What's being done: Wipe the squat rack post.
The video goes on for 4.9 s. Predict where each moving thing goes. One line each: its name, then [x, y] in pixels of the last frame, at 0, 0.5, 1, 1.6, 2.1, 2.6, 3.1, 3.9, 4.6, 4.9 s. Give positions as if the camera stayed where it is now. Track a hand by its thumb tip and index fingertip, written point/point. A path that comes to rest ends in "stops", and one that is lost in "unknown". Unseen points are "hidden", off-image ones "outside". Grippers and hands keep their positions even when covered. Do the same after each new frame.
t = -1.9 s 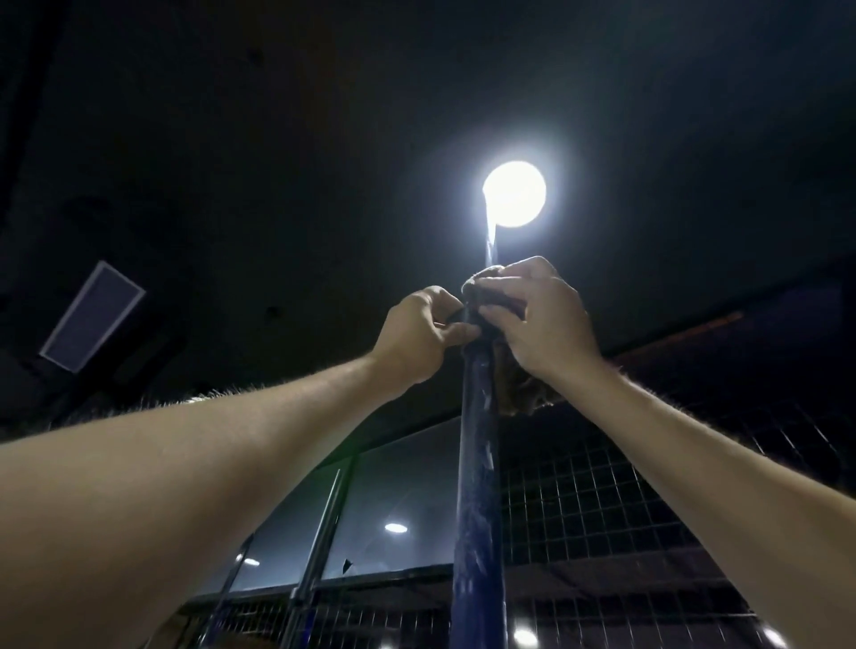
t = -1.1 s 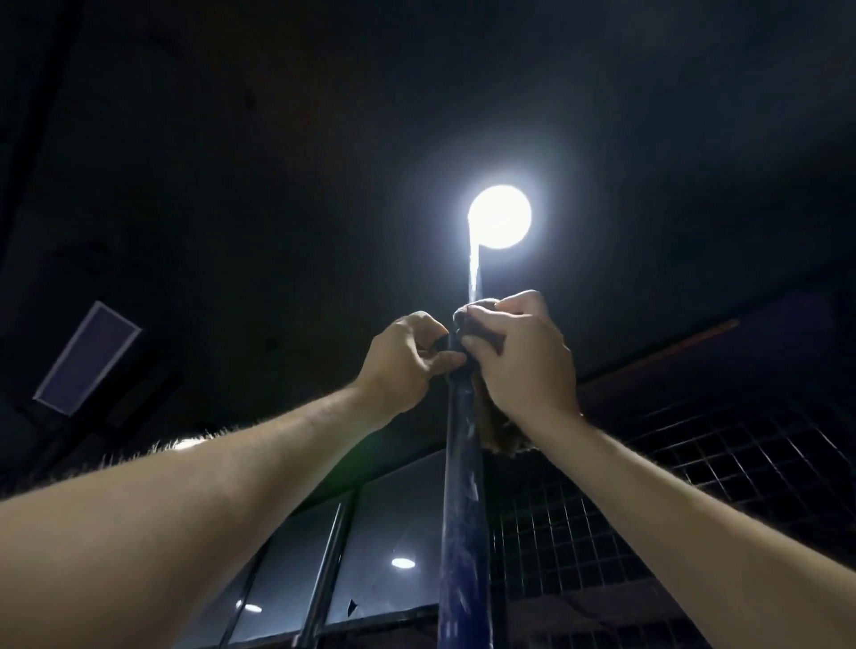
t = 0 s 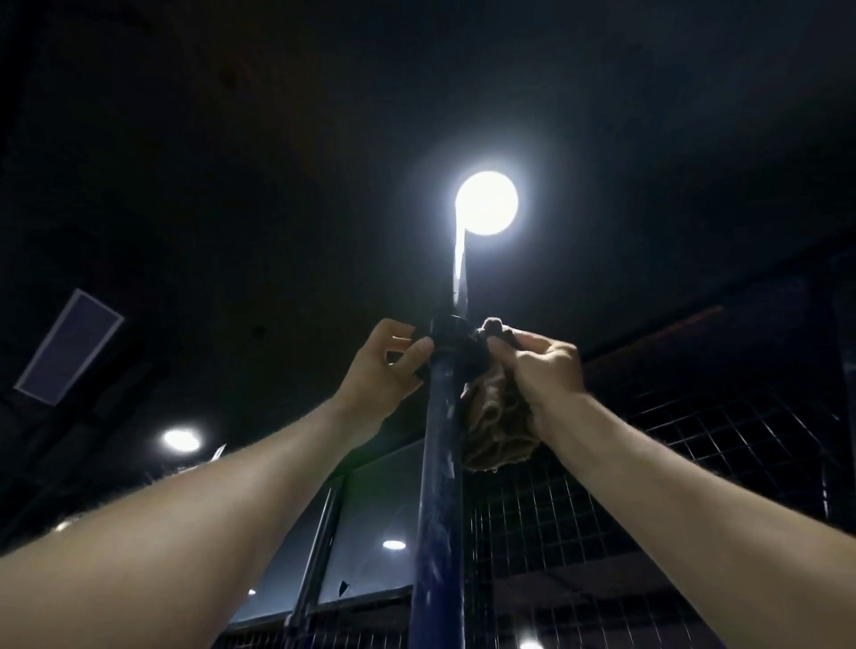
brown cleaning cloth: [498, 408] [477, 389] [497, 404] [493, 407] [481, 397] [484, 391] [496, 418] [484, 392] [484, 400] [483, 417]
left hand: [430, 341]/[424, 343] [445, 337]/[449, 321] [426, 346]/[437, 336] [421, 344]/[421, 331] [444, 344]/[454, 324] [437, 349]/[445, 327] [435, 339]/[428, 312] [426, 353]/[424, 345] [455, 339]/[468, 313] [446, 340]/[461, 323]
right hand: [480, 336]/[484, 328] [429, 305]/[423, 297] [477, 331]/[471, 309] [476, 338]/[473, 316] [451, 314]/[445, 304] [444, 314]/[436, 303] [477, 340]/[478, 333] [450, 314]/[440, 303] [462, 315]/[454, 302] [471, 344]/[475, 332]

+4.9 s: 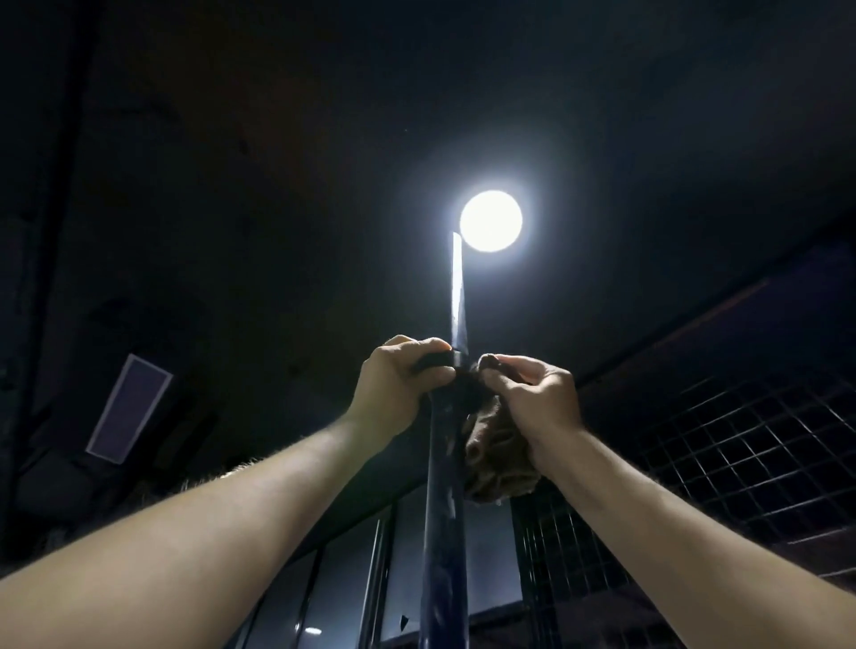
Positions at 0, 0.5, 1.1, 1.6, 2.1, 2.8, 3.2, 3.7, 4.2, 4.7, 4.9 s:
brown cleaning cloth: [499, 444] [492, 438] [484, 434] [509, 458] [542, 489] [477, 518] [448, 451] [448, 448] [453, 442] [485, 489] [477, 477]
left hand: [452, 372]/[462, 356] [443, 373]/[443, 354] [451, 373]/[446, 349] [446, 375]/[440, 353] [431, 417]/[423, 383] [446, 625]/[449, 533] [449, 642]/[440, 543] [453, 644]/[439, 546] [454, 644]/[442, 546] [453, 637]/[440, 538] [458, 637]/[444, 539]
right hand: [477, 372]/[480, 360] [468, 364]/[470, 347] [455, 353]/[444, 339] [481, 392]/[479, 375] [488, 401]/[513, 387] [433, 462]/[443, 411] [414, 415]/[420, 403] [426, 402]/[432, 389] [437, 397]/[441, 381] [435, 415]/[435, 403] [438, 405]/[436, 393]

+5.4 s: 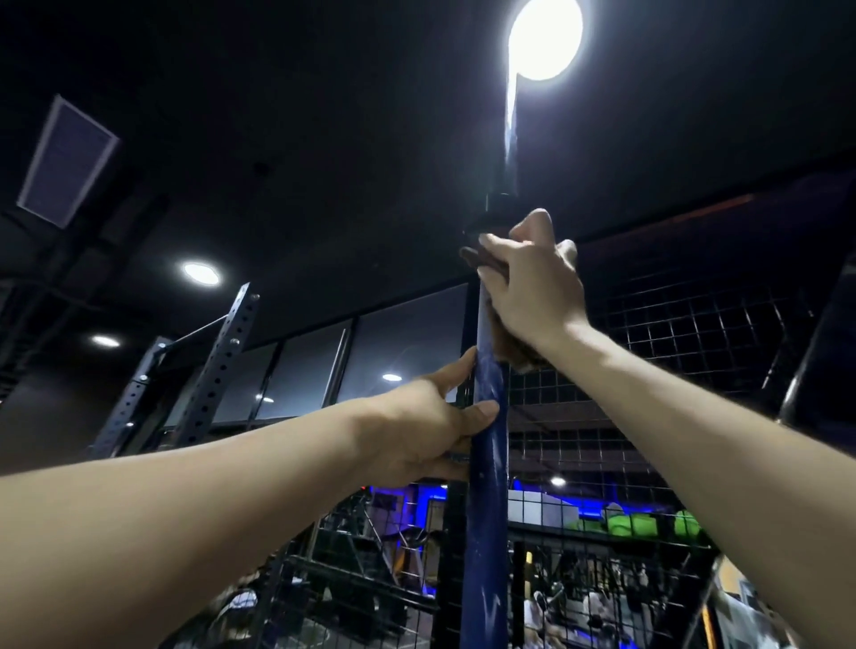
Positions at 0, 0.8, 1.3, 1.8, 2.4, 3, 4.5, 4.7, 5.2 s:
brown cleaning cloth: [503, 310] [512, 301] [509, 305] [507, 305] [499, 308] [509, 340] [510, 329] [505, 388] [500, 378]
left hand: [497, 406]/[485, 349] [497, 406]/[480, 350] [497, 406]/[479, 350] [497, 405]/[480, 351] [497, 406]/[480, 350] [499, 405]/[482, 348] [495, 463]/[485, 376] stops
right hand: [485, 262]/[477, 242] [486, 241]/[476, 227] [479, 245]/[472, 231] [472, 242]/[463, 244] [473, 248]/[466, 237] [483, 281]/[474, 255] [479, 270]/[474, 247] [467, 346]/[456, 316] [466, 354]/[454, 332]

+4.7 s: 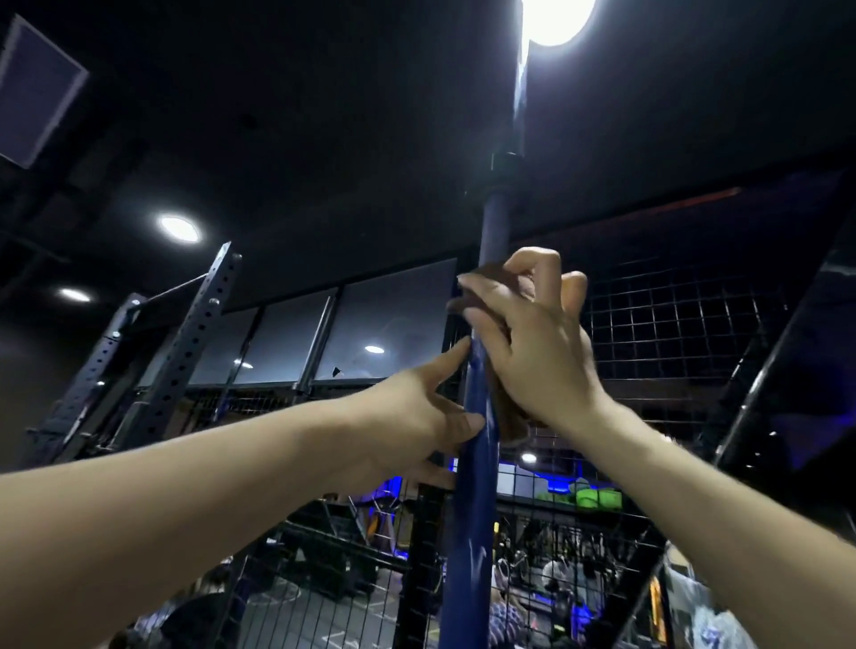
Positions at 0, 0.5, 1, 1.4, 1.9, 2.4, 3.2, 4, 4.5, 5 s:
brown cleaning cloth: [500, 351] [496, 340] [487, 317] [500, 296] [507, 309] [508, 318] [514, 457] [503, 357] [503, 375] [501, 389]
left hand: [489, 418]/[480, 337] [490, 418]/[484, 337] [492, 415]/[487, 342] [492, 433]/[485, 352] [495, 452]/[486, 357] [491, 453]/[480, 371] [485, 453]/[489, 404] [480, 484]/[480, 418] [484, 509]/[492, 435] [485, 504]/[494, 432]
right hand: [464, 306]/[455, 275] [463, 314]/[451, 292] [456, 298]/[446, 277] [474, 253]/[463, 237] [479, 258]/[468, 236] [482, 262]/[469, 245] [481, 410]/[458, 377] [481, 297]/[470, 275] [479, 321]/[469, 293] [472, 336]/[461, 309]

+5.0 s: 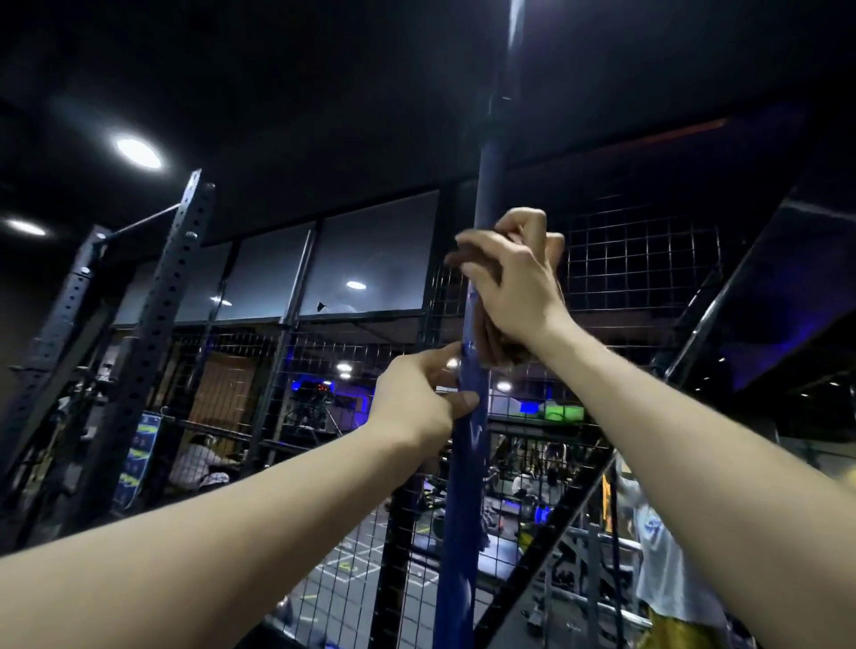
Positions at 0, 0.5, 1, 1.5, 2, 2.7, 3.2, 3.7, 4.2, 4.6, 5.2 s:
brown cleaning cloth: [488, 308] [509, 433] [603, 436] [489, 254] [522, 244] [527, 218] [509, 263] [510, 243] [520, 280] [518, 249] [514, 352]
left hand: [474, 396]/[481, 342] [461, 412]/[484, 388] [634, 327]/[606, 337] [509, 208]/[483, 185] [538, 257]/[506, 189] [572, 221]/[535, 198] [514, 269]/[520, 226] [513, 250]/[520, 205] [529, 286]/[534, 238] [520, 254]/[523, 210] [519, 369]/[527, 312]
right hand: [465, 262]/[455, 239] [480, 391]/[461, 347] [605, 342]/[595, 337] [537, 356]/[528, 350] [487, 369]/[476, 372] [475, 372]/[462, 369] [481, 391]/[475, 382] [479, 396]/[487, 380] [485, 403]/[477, 381] [474, 408]/[469, 396] [480, 458]/[468, 441]

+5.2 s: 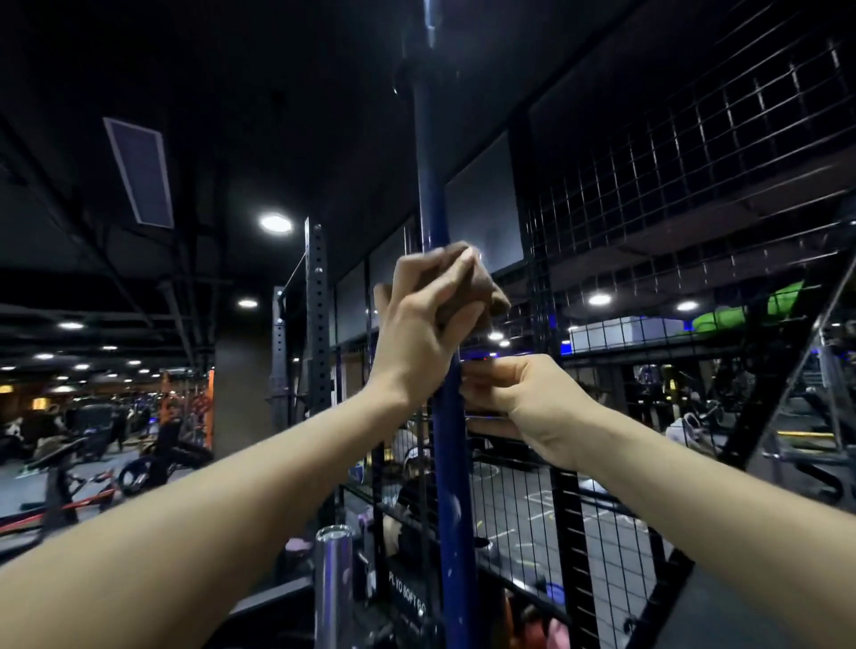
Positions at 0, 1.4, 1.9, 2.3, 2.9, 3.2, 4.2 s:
brown cleaning cloth: [468, 288] [468, 302] [466, 342] [473, 450] [459, 449] [455, 550] [461, 582]
left hand: [477, 302]/[471, 246] [482, 312]/[464, 262] [472, 356]/[457, 304] [470, 463]/[461, 401] [459, 468]/[444, 404] [452, 574]/[440, 502] [457, 612]/[436, 525]
right hand: [458, 391]/[443, 378] [469, 480]/[440, 459] [471, 513]/[444, 490] [485, 596]/[450, 561] [477, 384]/[462, 401] [459, 397]/[449, 389] [449, 428]/[449, 406]

